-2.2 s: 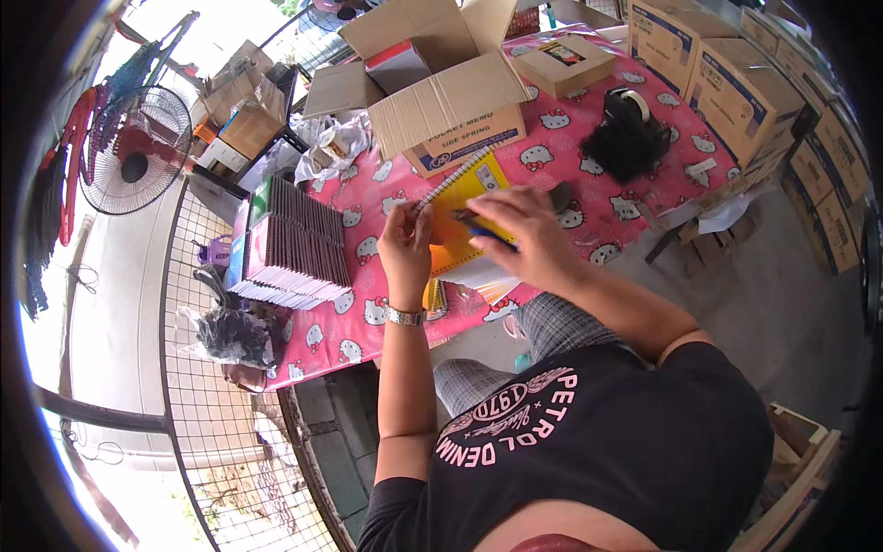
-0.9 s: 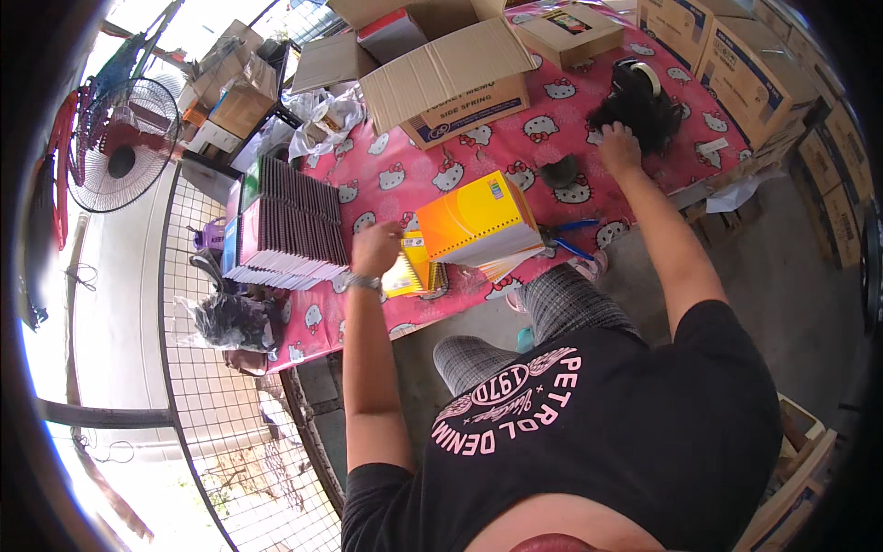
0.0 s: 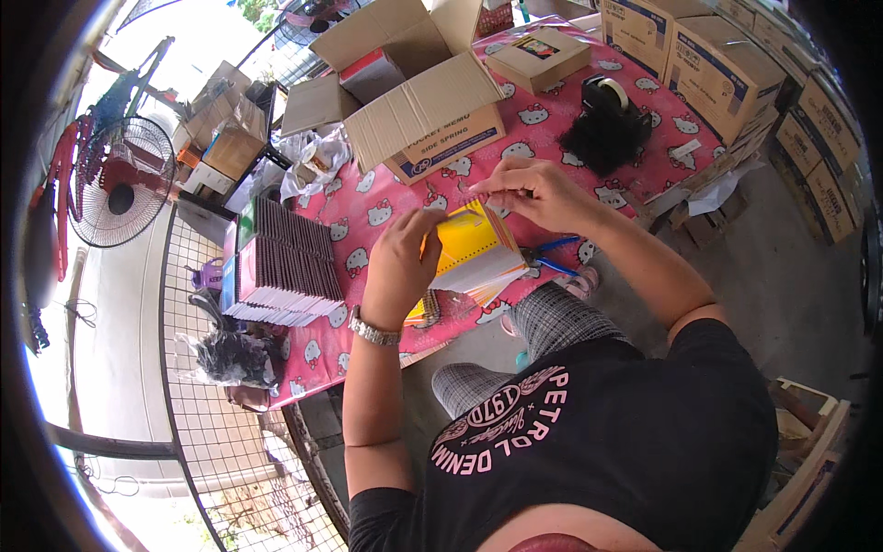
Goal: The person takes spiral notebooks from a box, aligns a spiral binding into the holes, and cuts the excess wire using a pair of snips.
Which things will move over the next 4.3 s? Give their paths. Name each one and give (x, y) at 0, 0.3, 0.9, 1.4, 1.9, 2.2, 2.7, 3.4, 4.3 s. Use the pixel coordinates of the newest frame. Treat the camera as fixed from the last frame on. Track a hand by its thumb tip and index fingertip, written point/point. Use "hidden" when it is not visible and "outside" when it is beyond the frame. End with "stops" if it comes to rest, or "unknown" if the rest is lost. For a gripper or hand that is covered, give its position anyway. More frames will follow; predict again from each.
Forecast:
blue-handled snips: (549, 255) (549, 255) (549, 255) (549, 255) (549, 255) (549, 255) (549, 255) (549, 255) (570, 270)
dark green rubber pad: hidden hidden hidden (528, 199) (470, 181) (474, 182) (461, 185) (440, 193) (538, 186)
yellow-orange notebook: (457, 239) (460, 235) (472, 231) (462, 233) (464, 234) (463, 237) (455, 242) (453, 235) (450, 201)
black spiral wire coil: (486, 195) (488, 190) (493, 199) (512, 207) (499, 206) (492, 203) (467, 208) (447, 209) (440, 181)
left hand: (438, 236)/(445, 221) (450, 215)/(443, 205) (466, 214)/(457, 196) (456, 217)/(440, 202) (462, 221)/(436, 208) (454, 222)/(432, 209) (425, 225)/(412, 215) (427, 225)/(414, 216) (413, 211)/(409, 210)
right hand: (497, 202)/(480, 191) (493, 194)/(480, 183) (488, 206)/(471, 179) (522, 193)/(531, 181) (502, 177)/(489, 164) (507, 182)/(493, 173) (490, 177)/(474, 168) (476, 190)/(461, 185) (557, 246)/(557, 225)

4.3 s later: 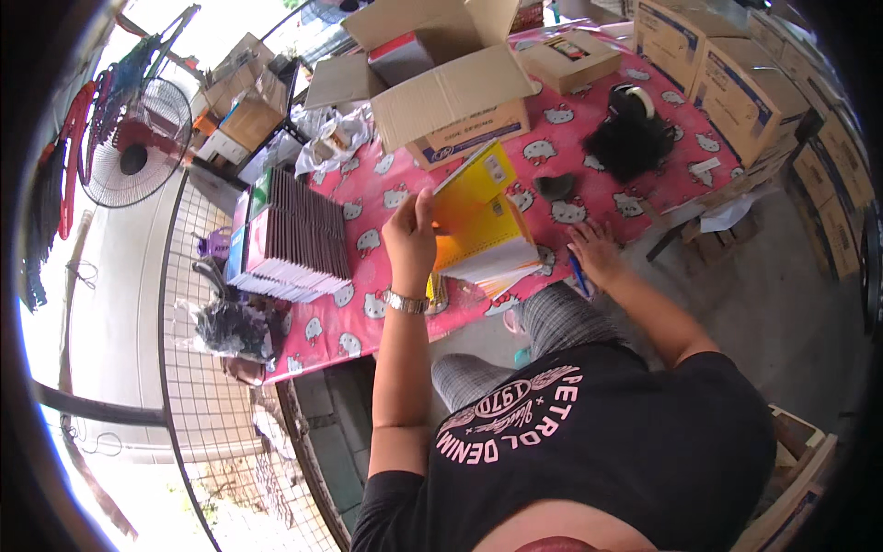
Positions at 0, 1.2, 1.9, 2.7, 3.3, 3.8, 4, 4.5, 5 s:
blue-handled snips: (578, 270) (465, 242) (573, 248) stops
yellow-orange notebook: (470, 189) (448, 177) (404, 267) stops
yellow-orange notebook: (479, 232) (479, 232) (479, 232) (490, 212) (493, 225) (495, 231) (494, 226) (498, 220) (500, 215)
black spiral wire coil: (462, 168) (443, 166) (399, 270) stops
black spiral wire coil: hidden hidden hidden (602, 158) (509, 200) (502, 202) (503, 199) (509, 188) (529, 203)
left hand: (433, 195)/(428, 194) (420, 223)/(416, 213) (395, 277)/(383, 270) (469, 198)/(464, 185) (472, 206)/(465, 196) (472, 206)/(467, 199) (474, 207)/(469, 198) (483, 203)/(476, 180) (491, 204)/(484, 195)
right hand: (568, 245)/(570, 225) (471, 255)/(453, 231) (593, 177)/(599, 163) (593, 158)/(593, 155) (508, 193)/(487, 182) (501, 190)/(479, 184) (499, 180)/(489, 183) (508, 204)/(489, 169) (529, 147)/(537, 151)

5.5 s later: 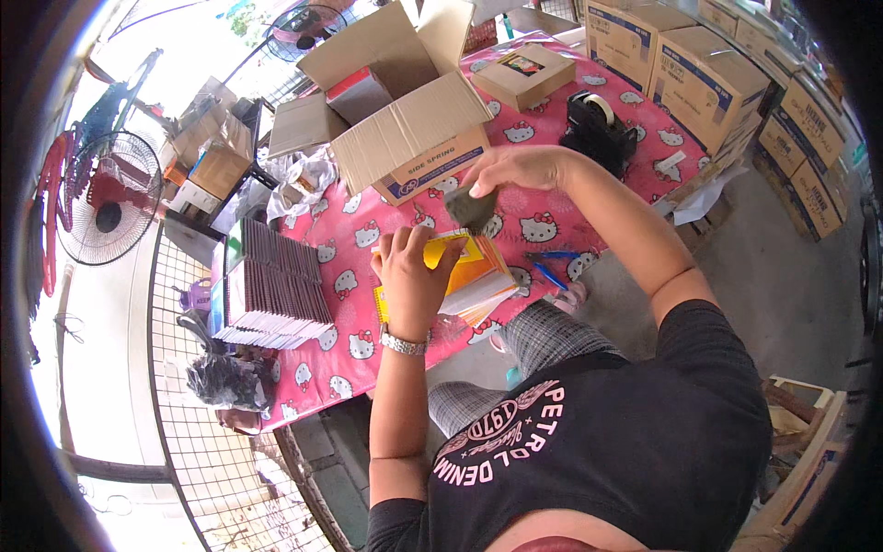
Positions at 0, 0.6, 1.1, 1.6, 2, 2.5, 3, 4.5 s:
dark green rubber pad: (470, 207) (528, 220) (517, 216) (506, 212) (467, 204) (448, 225) (443, 201) (462, 178)
black spiral wire coil: (490, 232) (486, 221) (479, 233) (499, 233) (486, 231) (465, 220) (470, 219) (444, 216)
left hand: (458, 246)/(431, 236) (454, 243)/(429, 237) (456, 240)/(432, 237) (455, 248)/(428, 239) (457, 250)/(430, 236) (437, 252)/(414, 241) (429, 248)/(411, 240) (409, 247)/(396, 245)
right hand: (477, 195)/(455, 197) (490, 202)/(499, 191) (454, 235)/(457, 221) (502, 220)/(502, 203) (487, 204)/(453, 207) (472, 201)/(447, 209) (460, 202)/(460, 200) (457, 197)/(468, 191)

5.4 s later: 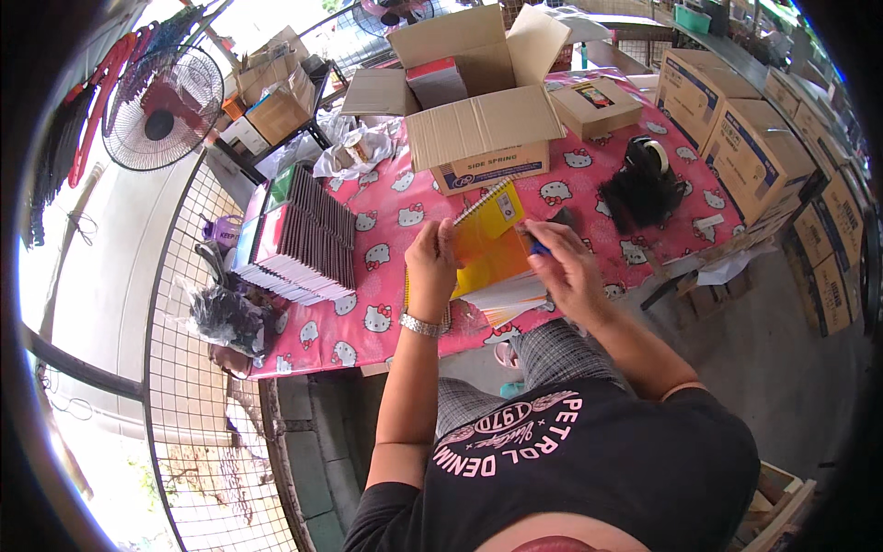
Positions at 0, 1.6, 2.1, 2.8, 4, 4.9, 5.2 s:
blue-handled snips: (535, 247) (491, 236) (482, 217) (481, 244) (452, 230) (473, 231) (474, 227)
yellow-orange notebook: (484, 225) (477, 239) (480, 246) (481, 216) (482, 253) (487, 254) (489, 251)
black spiral wire coil: (481, 201) (485, 205) (458, 225) (472, 201) hidden hidden hidden
left hand: (454, 227)/(449, 230) (457, 235)/(452, 236) (456, 228)/(455, 233) (454, 229)/(448, 242) (463, 244)/(450, 250) (468, 244)/(454, 252) (470, 244)/(456, 251)
right hand: (533, 257)/(536, 220) (488, 248)/(480, 210) (476, 224)/(473, 190) (471, 256)/(482, 233) (461, 244)/(451, 228) (476, 251)/(463, 239) (477, 246)/(463, 236)

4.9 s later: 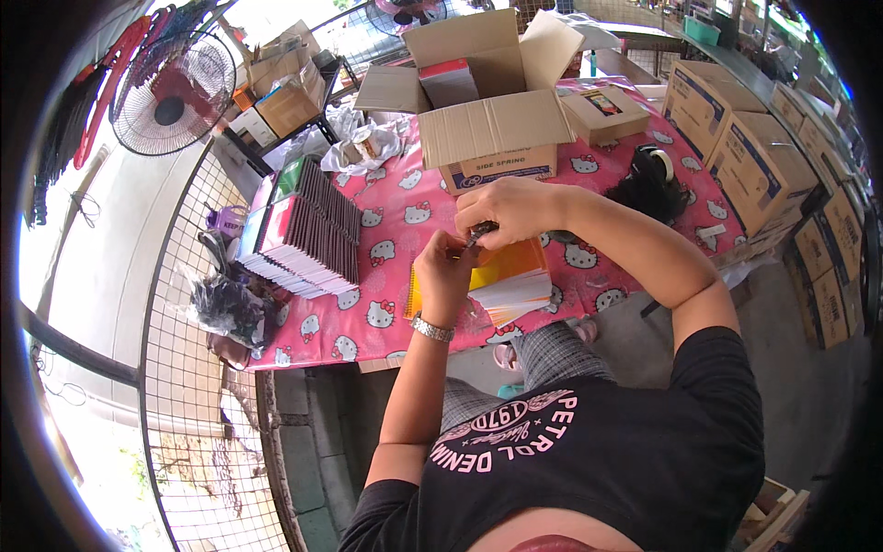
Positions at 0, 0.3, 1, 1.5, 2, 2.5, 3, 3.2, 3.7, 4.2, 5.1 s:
blue-handled snips: (481, 229) (483, 225) (524, 371) (519, 262) (510, 249) (497, 237) (493, 210) (490, 212) (493, 211) (504, 248) (490, 231)
yellow-orange notebook: (494, 253) (496, 250) (510, 218) (505, 219) (504, 217) (504, 208) (497, 238) (497, 241) (499, 241) (504, 212) (490, 237)
black spiral wire coil: hidden hidden (508, 196) (498, 201) (495, 203) (499, 197) (475, 224) (476, 228) (478, 230) (493, 203) hidden
left hand: (476, 242)/(462, 249) (478, 242)/(464, 248) (479, 232)/(473, 222) (478, 239)/(476, 232) (478, 240)/(474, 235) (475, 236)/(470, 234) (471, 237)/(456, 220) (474, 239)/(465, 224) (476, 238)/(471, 234) (482, 236)/(469, 249) (474, 244)/(471, 249)
right hand: (485, 248)/(472, 236) (485, 243)/(472, 234) (528, 402)/(520, 368) (508, 280)/(525, 245) (507, 262)/(514, 228) (504, 243)/(501, 224) (498, 229)/(486, 201) (495, 233)/(482, 207) (494, 225)/(484, 196) (499, 261)/(508, 230) (488, 246)/(486, 213)

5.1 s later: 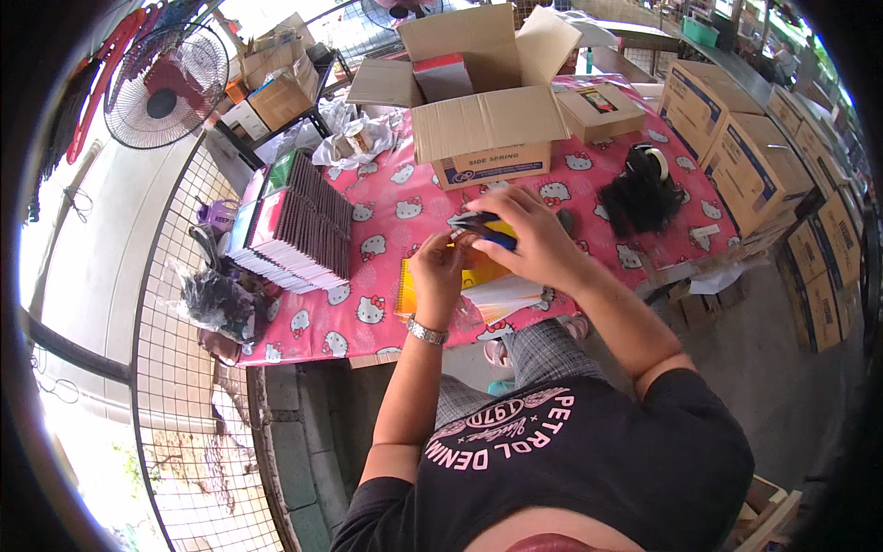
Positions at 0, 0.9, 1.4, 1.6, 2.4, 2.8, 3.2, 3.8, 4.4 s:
blue-handled snips: (484, 228) (466, 211) (556, 198) (566, 217) (565, 223) (543, 222) (527, 221) (542, 271) (545, 220)
yellow-orange notebook: (483, 233) (478, 231) (501, 201) (498, 202) (494, 220) (495, 271) (488, 267) (482, 284) (511, 301)
black spiral wire coil: hidden hidden hidden hidden hidden (513, 234) (482, 242) (479, 283) (513, 285)
left hand: (466, 240)/(464, 245) (464, 233)/(457, 224) (487, 241)/(495, 204) (494, 250)/(495, 214) (495, 255)/(507, 219) (470, 261)/(478, 245) (465, 243)/(461, 229) (468, 251)/(467, 242) (480, 256)/(476, 249)
right hand: (481, 242)/(480, 209) (469, 231)/(448, 206) (516, 207)/(544, 168) (515, 221)/(560, 191) (516, 232)/(557, 197) (504, 250)/(520, 205) (489, 248)/(491, 208) (508, 270)/(502, 251) (525, 254)/(520, 211)

